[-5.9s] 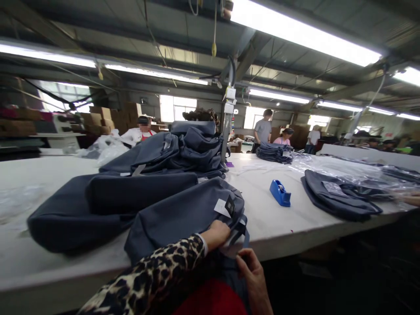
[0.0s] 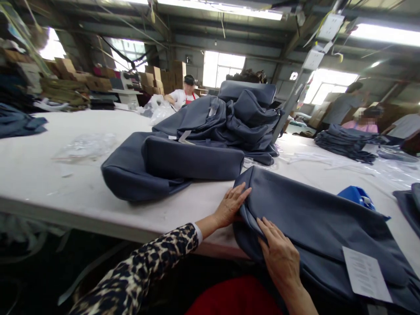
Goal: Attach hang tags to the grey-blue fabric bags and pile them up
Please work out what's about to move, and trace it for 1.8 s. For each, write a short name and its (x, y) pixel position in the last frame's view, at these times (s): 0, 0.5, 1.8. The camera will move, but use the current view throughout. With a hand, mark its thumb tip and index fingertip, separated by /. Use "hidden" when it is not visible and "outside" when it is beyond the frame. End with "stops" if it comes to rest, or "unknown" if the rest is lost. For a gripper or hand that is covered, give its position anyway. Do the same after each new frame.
grey-blue fabric bag with white hang tag: (323, 236) (315, 234) (321, 245)
left hand: (246, 216)/(249, 189) (239, 212)/(227, 190) (262, 222)/(267, 206)
right hand: (264, 233)/(258, 219) (260, 247)/(249, 230) (255, 260)/(248, 241)

